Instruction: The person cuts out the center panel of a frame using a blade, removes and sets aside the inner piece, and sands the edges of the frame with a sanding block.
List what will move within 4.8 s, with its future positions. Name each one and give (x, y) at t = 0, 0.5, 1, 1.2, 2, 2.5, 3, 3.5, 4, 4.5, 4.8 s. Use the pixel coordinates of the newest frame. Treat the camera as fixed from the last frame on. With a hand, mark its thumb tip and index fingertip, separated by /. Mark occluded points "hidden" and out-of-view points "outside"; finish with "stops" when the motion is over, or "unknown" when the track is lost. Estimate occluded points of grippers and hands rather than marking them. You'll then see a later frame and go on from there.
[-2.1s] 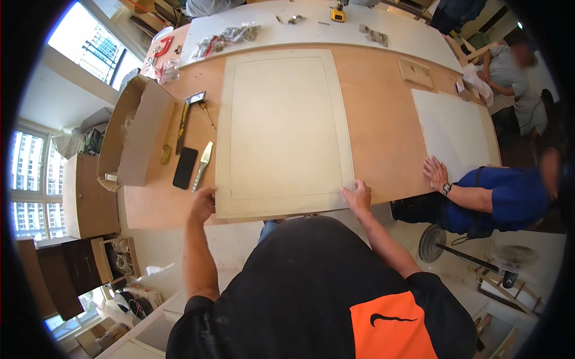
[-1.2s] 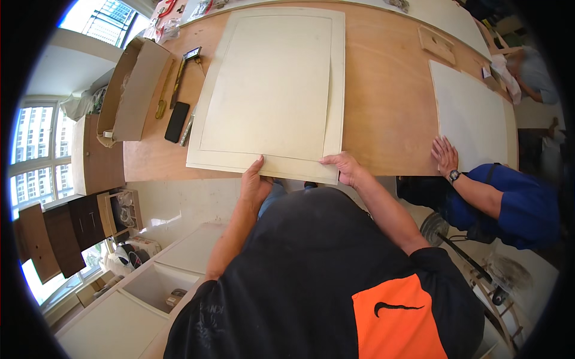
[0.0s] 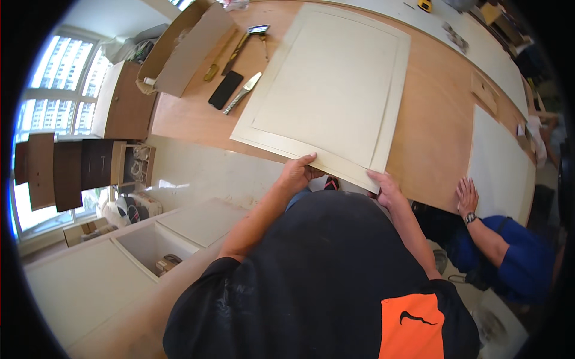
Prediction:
cream laminate sheet with scored border: (330, 92) (348, 88) (352, 90) (354, 95) (355, 94) (350, 98) (347, 102) (351, 95) stops
silver utility knife: (243, 92) (243, 92) (243, 92) (243, 92) (243, 92) (243, 92) (243, 92) (243, 92) (248, 95) (252, 141) (255, 151)
left hand: (312, 150)/(319, 148) (249, 148)/(259, 147) (277, 149)/(288, 148) (288, 148)/(296, 151) (292, 146)/(300, 146) (290, 145)/(299, 146) (292, 149)/(301, 149) (256, 110)/(253, 104) (247, 103)/(244, 102) (255, 148)/(255, 148) (260, 159)/(261, 161)
right hand: (368, 168)/(367, 167) (416, 160)/(400, 158) (413, 178)/(398, 158) (390, 175)/(381, 161) (318, 153)/(319, 151) (316, 152)/(317, 148) (311, 157)/(315, 152) (299, 164)/(297, 176) (288, 174)/(294, 144) (284, 165)/(287, 136) (283, 165)/(287, 133)

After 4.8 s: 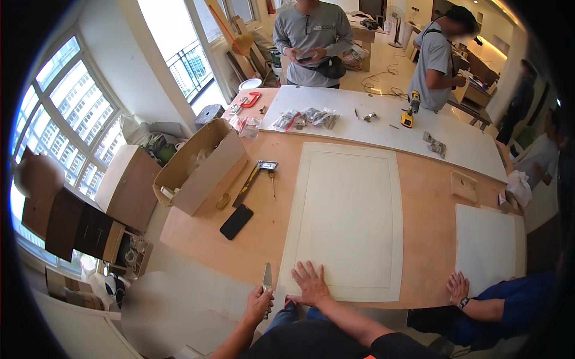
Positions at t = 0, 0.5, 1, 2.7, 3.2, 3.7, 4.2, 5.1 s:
silver utility knife: (267, 284) (274, 295) (281, 293) (291, 277) (292, 281) (292, 276) (293, 276) (288, 273)
left hand: (270, 290)/(270, 291) (278, 303)/(270, 285) (285, 301)/(280, 287) (290, 288)/(288, 269) (290, 297)/(288, 277) (292, 283)/(288, 267) (292, 286)/(289, 268) (290, 280)/(286, 264)
right hand: (290, 295)/(294, 268) (296, 295)/(296, 272) (296, 292)/(305, 263) (302, 280)/(304, 262) unknown

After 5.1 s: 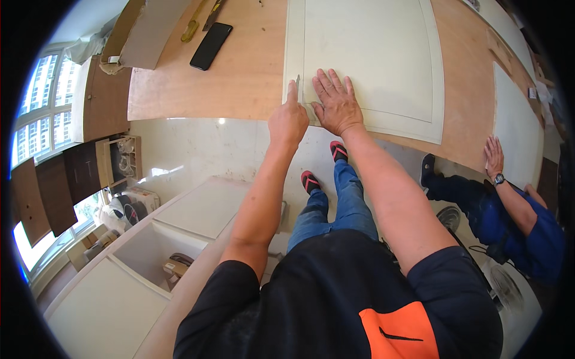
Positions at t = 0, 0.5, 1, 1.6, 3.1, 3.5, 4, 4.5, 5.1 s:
silver utility knife: (296, 92) (303, 82) (304, 85) (299, 109) (299, 114) (297, 114) (302, 110) (305, 111) (297, 109)
left hand: (299, 104)/(292, 81) (303, 91)/(296, 70) (307, 96)/(297, 75) (301, 120)/(291, 99) (301, 127)/(294, 105) (298, 123)/(291, 105) (300, 119)/(296, 97) (303, 122)/(298, 97) (298, 118)/(293, 96)

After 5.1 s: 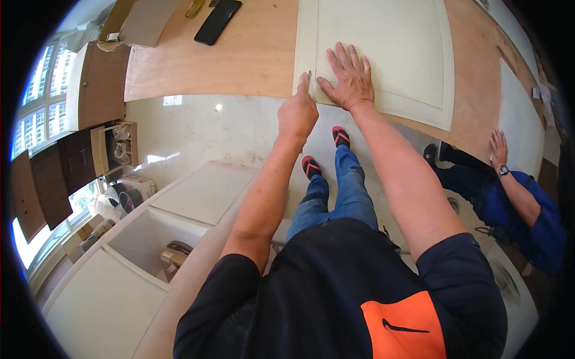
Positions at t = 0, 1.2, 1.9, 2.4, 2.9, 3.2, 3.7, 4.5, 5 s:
left hand: (309, 96)/(304, 73) (313, 99)/(308, 79) (313, 101)/(307, 79) (312, 97)/(306, 76) (312, 98)/(307, 77) (313, 97)/(309, 78) (308, 89)/(306, 72) (299, 82)/(293, 78) (308, 76)/(302, 72)

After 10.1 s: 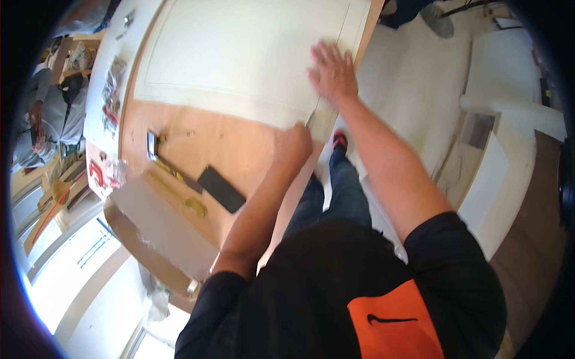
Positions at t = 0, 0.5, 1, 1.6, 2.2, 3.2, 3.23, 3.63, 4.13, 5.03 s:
silver utility knife: (307, 123) (250, 157) (234, 138) stops
left hand: (305, 133)/(298, 137) (258, 148)/(245, 151) (277, 133)/(269, 135) (287, 125)/(287, 128) (285, 120)/(281, 121) (297, 112)/(294, 110) (296, 112)/(294, 112) (294, 110)/(295, 104) (310, 111)/(305, 106) (282, 112)/(282, 102)
right hand: (309, 71)/(313, 49) (306, 81)/(312, 58) (339, 71)/(348, 59) (342, 66)/(342, 71) (335, 70)/(331, 75) (314, 84)/(313, 85) (315, 84)/(315, 84) (317, 82)/(310, 88) (318, 85)/(316, 86) (334, 57)/(322, 60)

